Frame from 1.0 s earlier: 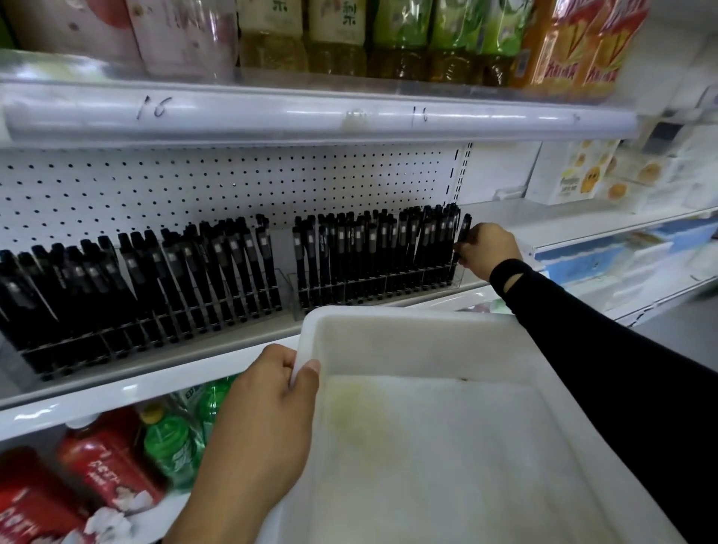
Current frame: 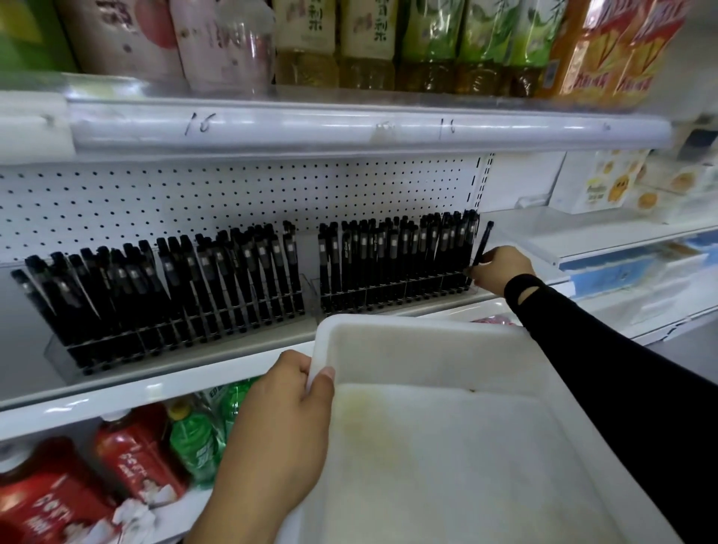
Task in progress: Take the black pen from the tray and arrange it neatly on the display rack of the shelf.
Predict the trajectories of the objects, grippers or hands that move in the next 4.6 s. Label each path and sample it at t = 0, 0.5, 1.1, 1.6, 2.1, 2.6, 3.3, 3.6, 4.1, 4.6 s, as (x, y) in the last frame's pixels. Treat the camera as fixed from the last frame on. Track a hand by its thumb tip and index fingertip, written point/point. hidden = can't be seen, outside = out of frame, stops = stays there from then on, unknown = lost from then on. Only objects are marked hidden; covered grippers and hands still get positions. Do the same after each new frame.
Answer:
white plastic tray: (460, 443) (425, 465) (335, 500) (326, 518) (330, 515) (334, 515) (333, 518) (332, 511) (337, 512) (339, 509)
left hand: (326, 358)/(329, 383) (271, 380)/(271, 406) (154, 438)/(158, 468) (136, 448)/(144, 476) (148, 438)/(153, 471) (150, 437)/(155, 464) (161, 435)/(166, 469) (170, 428)/(174, 460) (175, 425)/(176, 458) (176, 424)/(175, 459)
right hand: (470, 268)/(481, 276) (398, 300)/(413, 305) (312, 284)/(297, 278) (312, 289)/(305, 286) (320, 295)/(292, 272) (314, 299)/(299, 291) (323, 290)/(297, 288) stops

